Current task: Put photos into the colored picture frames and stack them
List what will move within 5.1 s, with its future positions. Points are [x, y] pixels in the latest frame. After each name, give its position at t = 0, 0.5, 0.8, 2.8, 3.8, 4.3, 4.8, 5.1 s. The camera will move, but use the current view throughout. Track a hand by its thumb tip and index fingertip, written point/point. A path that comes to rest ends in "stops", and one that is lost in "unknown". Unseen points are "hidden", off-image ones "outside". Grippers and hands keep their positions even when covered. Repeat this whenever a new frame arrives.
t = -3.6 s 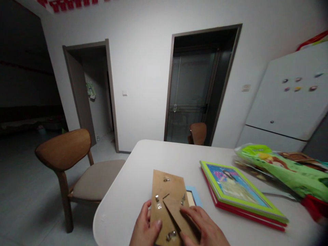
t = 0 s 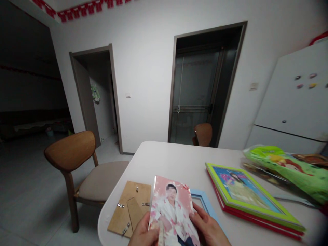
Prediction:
pink portrait photo with cream backing paper: [172, 214] [180, 213] [199, 208] [192, 218] [186, 214] [188, 216] [189, 218] [190, 219]
left hand: [163, 225]/[164, 214] [168, 222]/[169, 212] [182, 235]/[173, 205] outside/[192, 240] [195, 242]/[188, 221] unknown
right hand: [189, 209]/[184, 199] [196, 213]/[184, 208] [206, 208]/[196, 197] [204, 226]/[200, 213] [200, 233]/[195, 215] unknown

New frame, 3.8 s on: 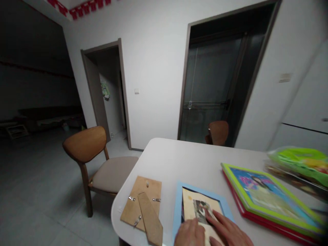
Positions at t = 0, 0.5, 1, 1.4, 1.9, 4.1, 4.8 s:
brown frame backing board with stand: [142, 203] [142, 203] [142, 203] [142, 203] [142, 203] [203, 226] [204, 229]
pink portrait photo with cream backing paper: [202, 216] [204, 218] [205, 220] [207, 222] [204, 228] hidden hidden

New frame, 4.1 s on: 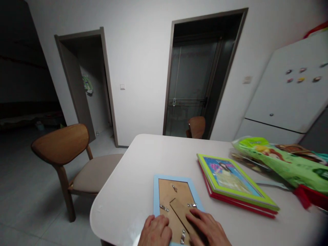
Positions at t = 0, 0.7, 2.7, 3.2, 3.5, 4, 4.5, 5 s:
brown frame backing board with stand: [177, 210] [178, 213] [171, 202] [171, 202] hidden hidden hidden hidden
light blue picture frame: [178, 210] [178, 210] [172, 194] [171, 203] [201, 190] [245, 172] [226, 166] [179, 154]
pink portrait photo with cream backing paper: hidden hidden hidden hidden hidden [236, 170] [218, 167] [178, 154]
green picture frame with photo: [232, 178] [232, 178] [232, 178] [232, 178] [232, 178] [232, 178] [216, 184] [176, 169]
red picture frame: [235, 203] [235, 203] [235, 203] [235, 203] [235, 203] [235, 203] [210, 194] [176, 176]
left hand: [169, 234]/[171, 234] outside/[170, 236] unknown
right hand: [193, 231]/[187, 213] [195, 213]/[190, 212] [172, 181]/[173, 186] [188, 179]/[187, 179] unknown

